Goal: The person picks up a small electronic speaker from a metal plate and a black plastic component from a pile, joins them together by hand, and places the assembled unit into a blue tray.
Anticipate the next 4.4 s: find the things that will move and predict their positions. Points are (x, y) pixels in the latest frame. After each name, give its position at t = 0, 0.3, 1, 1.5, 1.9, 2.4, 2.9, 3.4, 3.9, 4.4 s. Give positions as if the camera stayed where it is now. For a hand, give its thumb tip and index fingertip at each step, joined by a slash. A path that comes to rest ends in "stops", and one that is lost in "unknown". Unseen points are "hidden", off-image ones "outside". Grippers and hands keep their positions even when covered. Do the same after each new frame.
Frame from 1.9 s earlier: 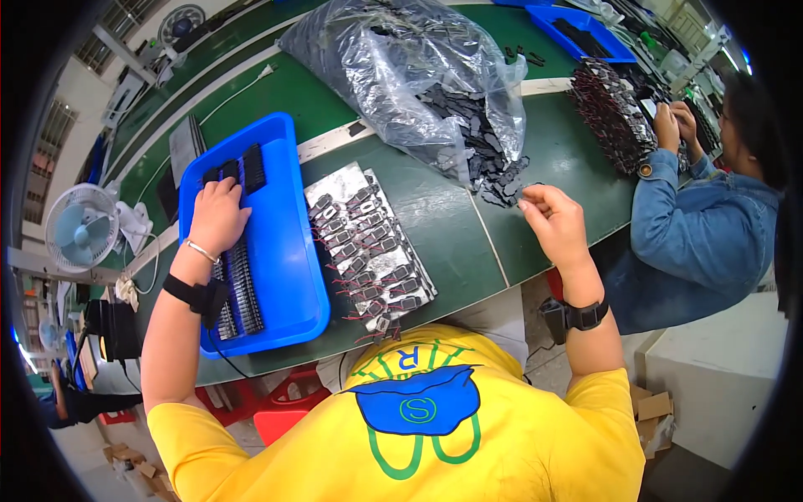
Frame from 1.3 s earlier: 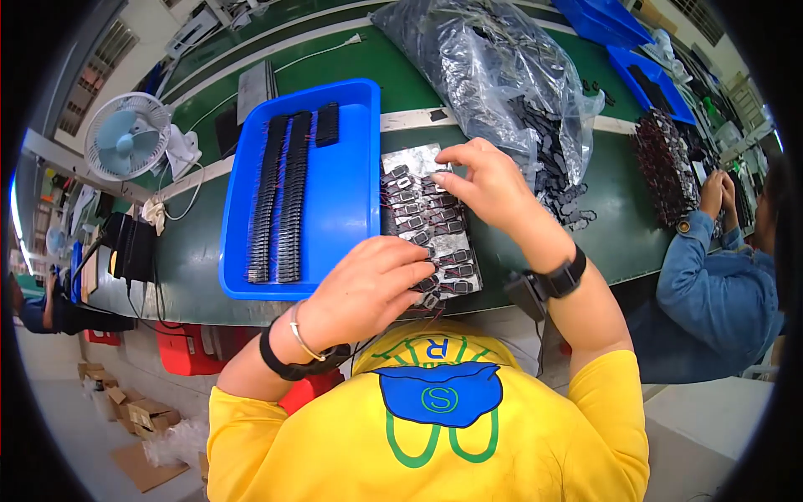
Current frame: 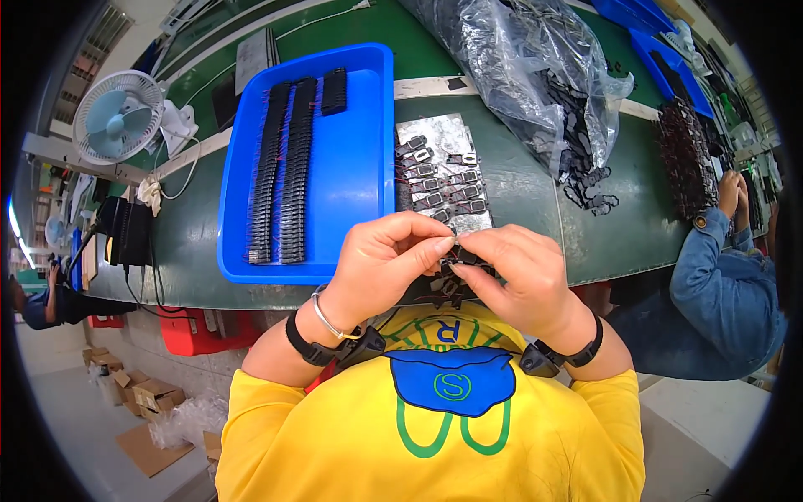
small wired speaker: (452, 257) (469, 253) (460, 246) (460, 251) (459, 259) (439, 270) (435, 278) (438, 280) (441, 283) (431, 279)
handful of black plastic pieces: (587, 192) (587, 192) (587, 192) (587, 192) (587, 192) (587, 192) (540, 210) (532, 208) (536, 212) (543, 213)
left hand: (446, 246)/(450, 236) (452, 257)/(456, 243) (440, 246)/(446, 242) (452, 243)/(453, 243) (447, 247)/(446, 254) (414, 249)/(416, 253) (408, 254)/(411, 257) unknown
right hand: (463, 267)/(466, 238) (470, 267)/(473, 236) (479, 263)/(480, 248) (485, 268)/(479, 253) (479, 274)/(481, 260) (597, 195)/(604, 179) (558, 215)/(549, 200) (576, 162)/(563, 142) (571, 223)/(556, 212) (605, 216)/(601, 200)

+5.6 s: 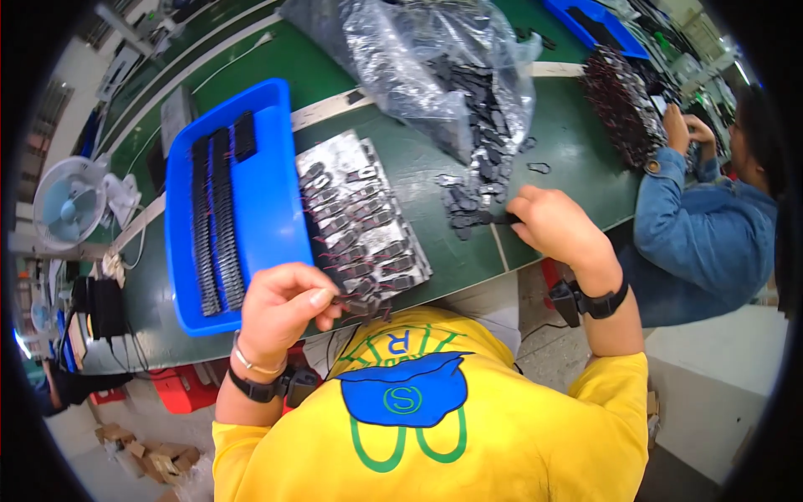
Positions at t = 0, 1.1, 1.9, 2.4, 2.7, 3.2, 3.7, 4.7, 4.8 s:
small wired speaker: (356, 305) (367, 273) (370, 280) (369, 293) (364, 293) (364, 304) (366, 311) (375, 314) (373, 309)
black plastic cover: (504, 218) (376, 277) (375, 280) (370, 292) (365, 293) (366, 304) (368, 310) (377, 314) (375, 308)
left hand: (324, 289)/(330, 291) (348, 267)/(354, 267) (348, 275)/(359, 274) (361, 310)/(360, 292) (366, 308)/(355, 293) (354, 317)/(344, 305) (359, 319)/(347, 307) (373, 324)/(365, 309) (367, 316)/(359, 302)
right hand: (521, 230)/(515, 214) (394, 286)/(383, 265) (391, 287)/(380, 270) (393, 291)/(381, 277) (389, 294)/(376, 284) (379, 317)/(370, 290) (379, 317)/(379, 301) (380, 323)/(382, 306) (377, 323)/(378, 298)

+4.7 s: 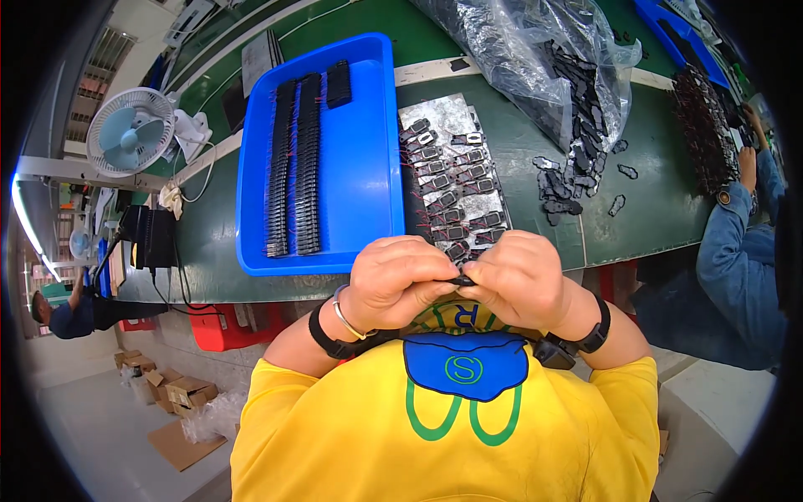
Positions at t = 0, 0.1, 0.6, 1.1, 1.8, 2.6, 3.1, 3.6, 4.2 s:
small wired speaker: (460, 281) (459, 275) (455, 276) (452, 274) (448, 273) (444, 253) (450, 260) (437, 270) (347, 143)
black plastic cover: (462, 281) (461, 275) (456, 276) (453, 274) (448, 273) (445, 254) (451, 260) (437, 270) (349, 143)
left hand: (456, 290)/(452, 274) (452, 282)/(447, 266) (445, 287)/(443, 265) (436, 283)/(437, 267) (433, 283)/(435, 270) (431, 268)/(433, 234) (433, 275)/(432, 255) (420, 276)/(427, 263) (343, 156)/(342, 144)
right hand: (463, 292)/(471, 273) (459, 291)/(467, 265) (459, 288)/(460, 266) (458, 291)/(458, 267) (451, 284)/(453, 265) (456, 267)/(455, 235) (455, 274)/(458, 252) (440, 285)/(452, 267) (477, 266)/(485, 253)

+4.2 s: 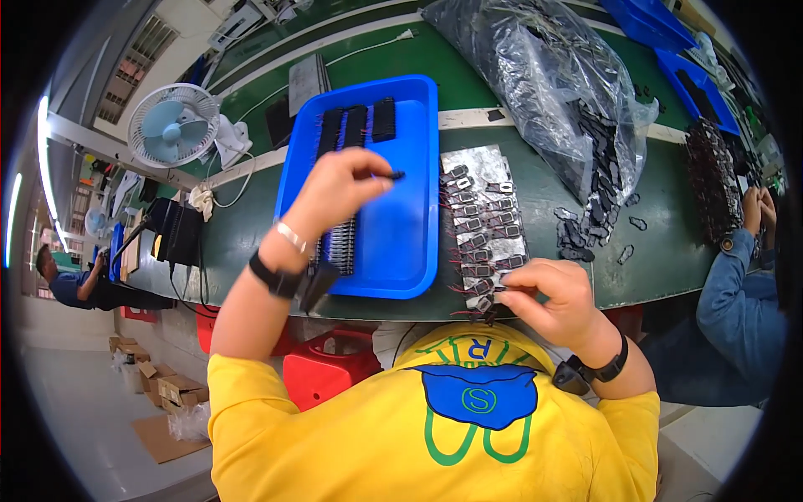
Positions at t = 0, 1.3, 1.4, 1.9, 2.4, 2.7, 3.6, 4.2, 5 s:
small wired speaker: (390, 176) (383, 140) stops
black plastic cover: (391, 176) (383, 140) stops
small wired speaker: (457, 172) (453, 169) (452, 168) (491, 302) (496, 299) (505, 297) (512, 289) (513, 291) (509, 280)
left hand: (386, 187)/(386, 176) (442, 176)/(446, 163) (440, 177)/(446, 163) (471, 310)/(491, 282) (479, 301)/(493, 262) (484, 294)/(490, 284) (488, 306)/(498, 296) (484, 303)/(491, 291) (486, 279)/(485, 275)

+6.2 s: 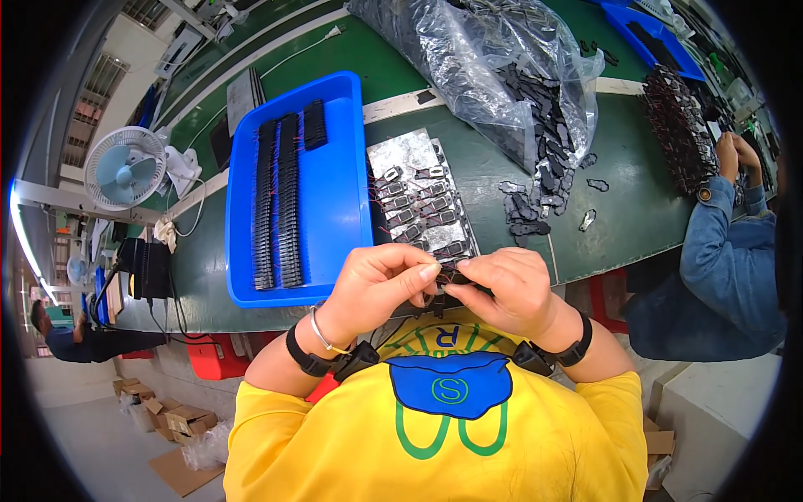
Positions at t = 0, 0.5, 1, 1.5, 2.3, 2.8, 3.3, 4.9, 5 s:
small wired speaker: (453, 274) (451, 273) (447, 277) (444, 281) (454, 278) (447, 287) (422, 279) (424, 265) (430, 264)
black plastic cover: hidden hidden hidden hidden hidden hidden (531, 205) (506, 213) (444, 270)
left hand: (430, 269)/(437, 270) (428, 271)/(436, 272) (423, 269)/(432, 274) (421, 265)/(428, 274) (418, 259)/(424, 273) (407, 263)/(414, 276) (383, 256)/(389, 265) (391, 249)/(399, 262) (397, 249)/(406, 264)
right hand: (452, 290)/(464, 267) (456, 285)/(464, 268) (453, 291)/(462, 272) (450, 294)/(461, 279) (448, 291)/(460, 275) (478, 286)/(490, 263) (531, 212)/(537, 204) (499, 237)/(501, 215) (460, 279)/(456, 256)

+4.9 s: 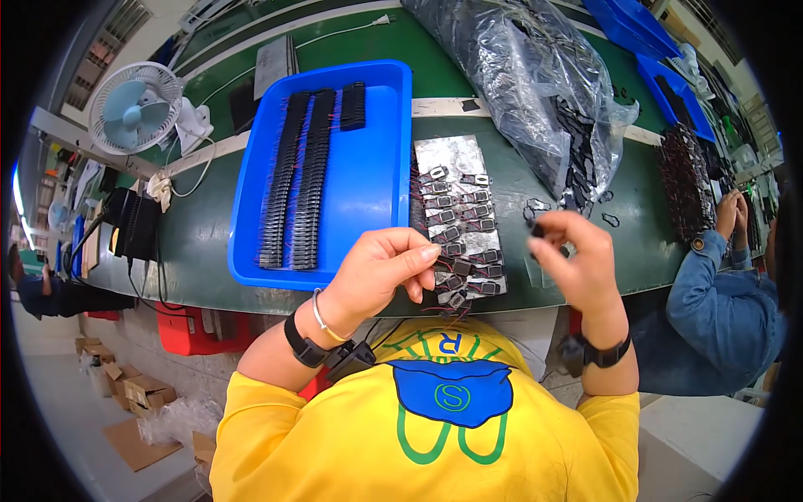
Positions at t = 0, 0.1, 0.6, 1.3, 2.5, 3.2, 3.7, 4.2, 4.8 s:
small wired speaker: (459, 267) (465, 266) (463, 277) (466, 290) (462, 293) (460, 297) (461, 292) (459, 292) (459, 298)
black plastic cover: (538, 230) (483, 274) (469, 280) (469, 291) (463, 294) (461, 297) (463, 292) (461, 292) (459, 298)
left hand: (429, 246)/(433, 261) (435, 246)/(439, 263) (444, 265)/(450, 274) (446, 283)/(456, 285) (445, 305)/(441, 294) (443, 311)/(444, 292) (437, 303)/(447, 287) (438, 297)/(441, 285) (448, 305)/(450, 288)
right hand: (528, 251)/(534, 231) (495, 285)/(500, 262) (478, 292)/(484, 273) (483, 301)/(488, 283) (469, 308)/(476, 272) (466, 305)/(474, 285) (463, 301)/(470, 280) (463, 298)/(470, 283) (462, 306)/(468, 291)

